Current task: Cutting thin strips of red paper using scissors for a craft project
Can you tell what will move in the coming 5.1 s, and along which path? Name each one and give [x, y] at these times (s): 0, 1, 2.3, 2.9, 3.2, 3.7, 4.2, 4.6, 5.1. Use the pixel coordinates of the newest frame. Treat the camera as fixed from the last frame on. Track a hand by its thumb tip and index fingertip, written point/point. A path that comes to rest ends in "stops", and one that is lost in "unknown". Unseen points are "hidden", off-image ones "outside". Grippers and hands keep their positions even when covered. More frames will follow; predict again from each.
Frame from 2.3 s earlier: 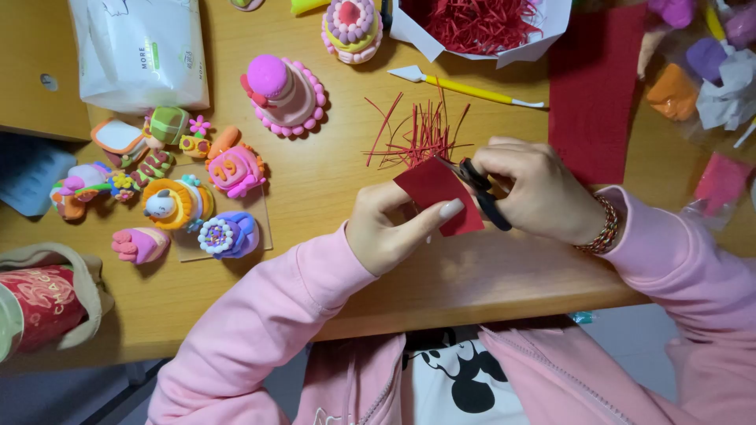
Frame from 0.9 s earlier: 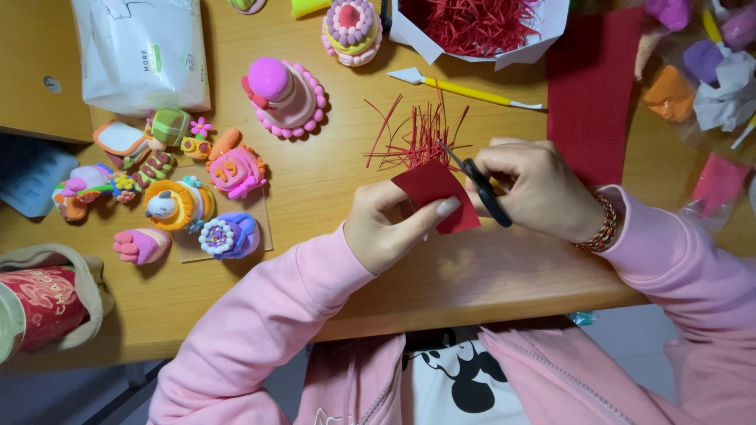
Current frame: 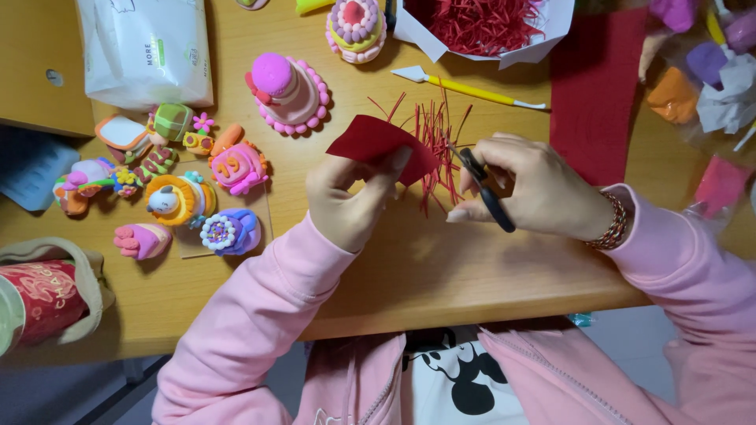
small piece of red paper: [383, 145] [392, 159] [411, 176] [415, 178] [413, 177] [421, 182] [430, 188] [429, 189] [436, 191]
left hand: [403, 152]/[399, 145] [408, 163]/[407, 160] [437, 175]/[432, 179] [445, 182]/[443, 176] [441, 183]/[437, 178] [453, 190]/[452, 176] [465, 197]/[464, 183] [456, 201]/[455, 193] [462, 203]/[458, 203]
right hand: [450, 213]/[467, 188] [448, 215]/[473, 193] [447, 208]/[475, 194] [450, 208]/[478, 194] [451, 208]/[483, 196] [447, 209]/[482, 193] [460, 199]/[487, 192] [468, 194]/[487, 194] [471, 193]/[488, 190]

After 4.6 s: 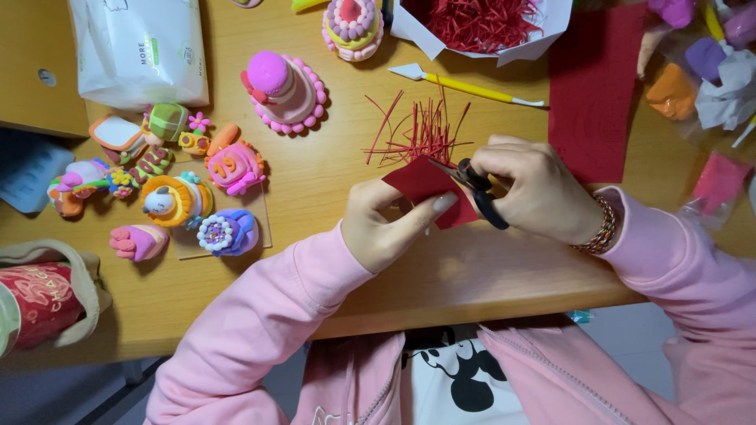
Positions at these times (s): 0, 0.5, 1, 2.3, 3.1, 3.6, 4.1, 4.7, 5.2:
small piece of red paper: [429, 188] [435, 190] [434, 187] [389, 160] [396, 166] [399, 169] [408, 175] [415, 179] [424, 184]
left hand: [456, 200]/[454, 192] [462, 202]/[458, 201] [458, 199]/[453, 202] [413, 164]/[415, 160] [421, 165]/[418, 162] [426, 171]/[426, 171] [429, 178]/[428, 178] [444, 188]/[440, 179] [453, 192]/[452, 179]
right hand: [468, 193]/[487, 193] [470, 192]/[487, 189] [462, 191]/[491, 192] [450, 227]/[465, 189] [449, 209]/[489, 195] [449, 204]/[490, 193] [448, 208]/[486, 195] [444, 209]/[482, 195] [443, 215]/[483, 194]

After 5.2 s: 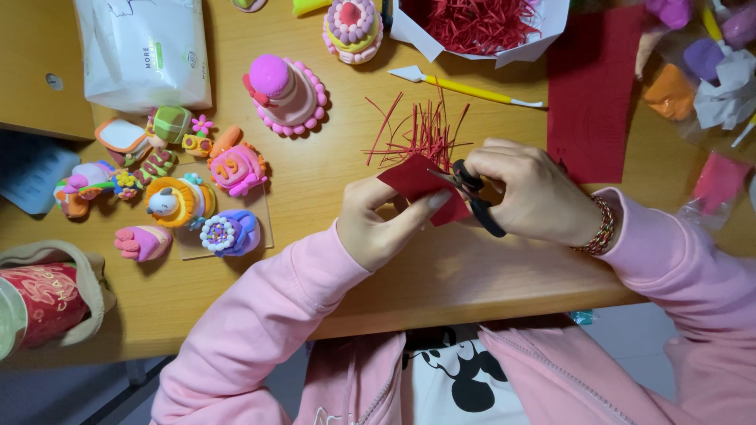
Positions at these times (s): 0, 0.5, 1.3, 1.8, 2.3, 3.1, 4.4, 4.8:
small piece of red paper: [423, 184] [429, 190] [439, 199] [439, 199] [377, 153] [389, 165] [406, 181] [405, 177]
left hand: [452, 192]/[451, 179] [459, 199]/[457, 181] [472, 208]/[465, 209] [469, 208]/[462, 209] [410, 152]/[409, 147] [412, 164]/[411, 165] [428, 178]/[425, 183] [427, 181]/[426, 184]
right hand: [442, 215]/[482, 193] [450, 207]/[484, 194] [467, 194]/[485, 193] [460, 195]/[490, 194] [452, 227]/[465, 188] [450, 227]/[469, 195] [450, 211]/[484, 195] [450, 201]/[489, 194]

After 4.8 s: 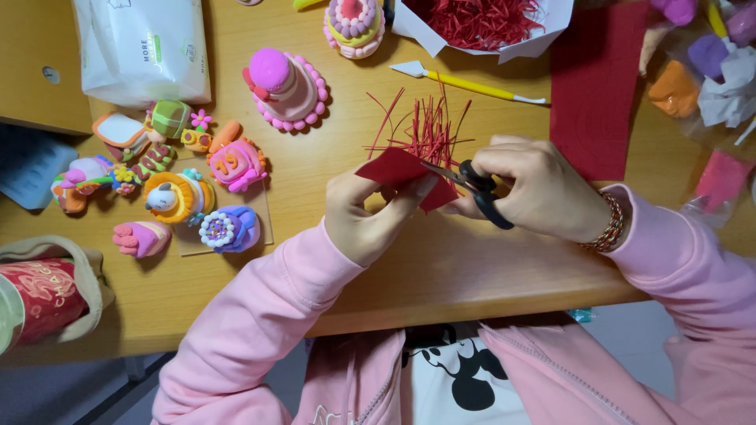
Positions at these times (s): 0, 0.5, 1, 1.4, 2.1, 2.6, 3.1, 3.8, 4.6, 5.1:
black-handled scissors: [474, 187] [472, 186] [470, 187] [469, 187] [471, 187] [477, 181] [490, 169] [480, 179] [467, 186] [469, 187]
small piece of red paper: [406, 174] [415, 179] [424, 184] [430, 187] [439, 197] [442, 182] [397, 150] [378, 139] [390, 156] [392, 159]
left hand: [429, 178]/[428, 181] [444, 188]/[441, 179] [457, 192]/[454, 180] [462, 198]/[461, 182] [472, 202]/[471, 194] [470, 199]/[464, 199] [430, 170]/[430, 162] [407, 157]/[400, 144] [419, 164]/[421, 156] [418, 167]/[416, 155]
right hand: [451, 199]/[490, 192] [450, 203]/[485, 194] [443, 211]/[487, 194] [448, 211]/[483, 191] [455, 199]/[484, 193] [466, 188]/[496, 188] [455, 189]/[477, 178] [455, 219]/[462, 189] [447, 232]/[475, 188] [444, 225]/[475, 192]

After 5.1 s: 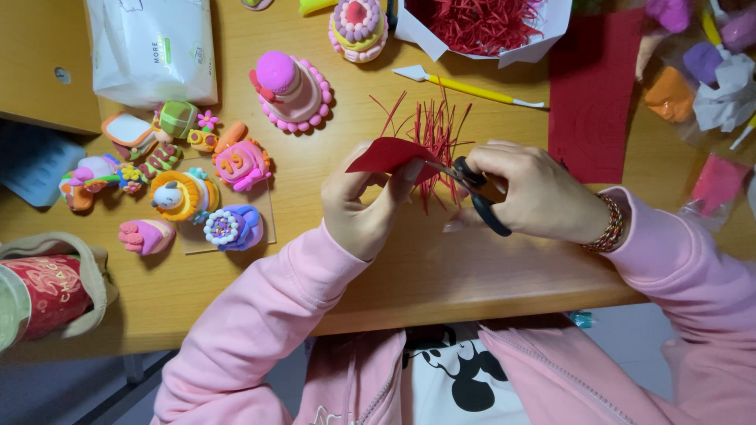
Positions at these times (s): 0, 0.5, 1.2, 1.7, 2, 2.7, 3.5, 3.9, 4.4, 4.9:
small piece of red paper: [395, 157] [401, 164] [415, 175] [412, 170] [422, 179] [430, 182] [437, 190] [445, 193] [445, 192] [369, 142]
left hand: [419, 165]/[418, 154] [430, 172]/[427, 162] [436, 179]/[434, 171] [441, 182]/[444, 176] [451, 190]/[449, 178] [471, 192]/[470, 181] [480, 203]/[476, 196] [482, 209]/[477, 202] [475, 207]/[471, 202] [406, 153]/[403, 144]
right hand: [445, 223]/[476, 192] [445, 214]/[480, 191] [451, 203]/[480, 189] [455, 201]/[492, 192] [450, 207]/[487, 193] [454, 206]/[490, 191] [466, 194]/[491, 189] [468, 192]/[490, 188] [459, 195]/[496, 190] [452, 214]/[467, 185]

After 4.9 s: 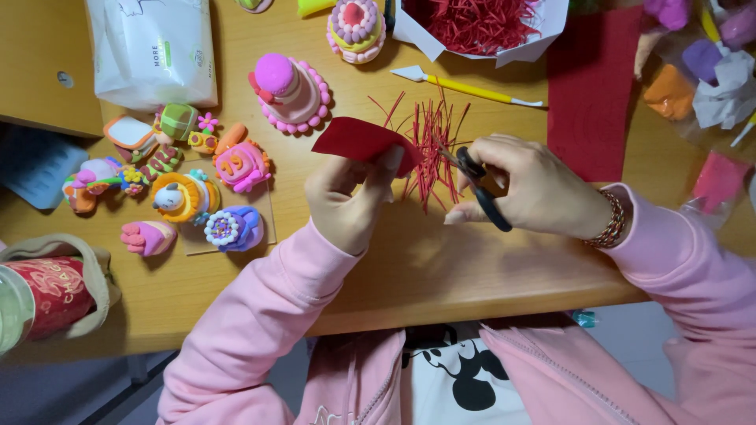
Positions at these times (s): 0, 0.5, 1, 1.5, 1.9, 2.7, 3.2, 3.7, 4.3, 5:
small piece of red paper: [366, 142] [371, 145] [375, 146] [388, 155] [391, 157] [393, 161] [402, 168] [412, 173] [421, 178] [428, 182]
left hand: [403, 153]/[400, 144] [407, 153]/[404, 148] [413, 154]/[408, 146] [424, 156]/[421, 149] [421, 165]/[418, 159] [421, 168]/[419, 164] [427, 177]/[425, 172] [443, 183]/[443, 176] [460, 190]/[459, 178] [466, 193]/[464, 185]
right hand: [450, 213]/[465, 184] [453, 222]/[466, 187] [452, 223]/[466, 188] [449, 225]/[468, 189] [447, 225]/[470, 189] [448, 206]/[483, 194] [448, 199]/[482, 190] [449, 200]/[488, 193] stops

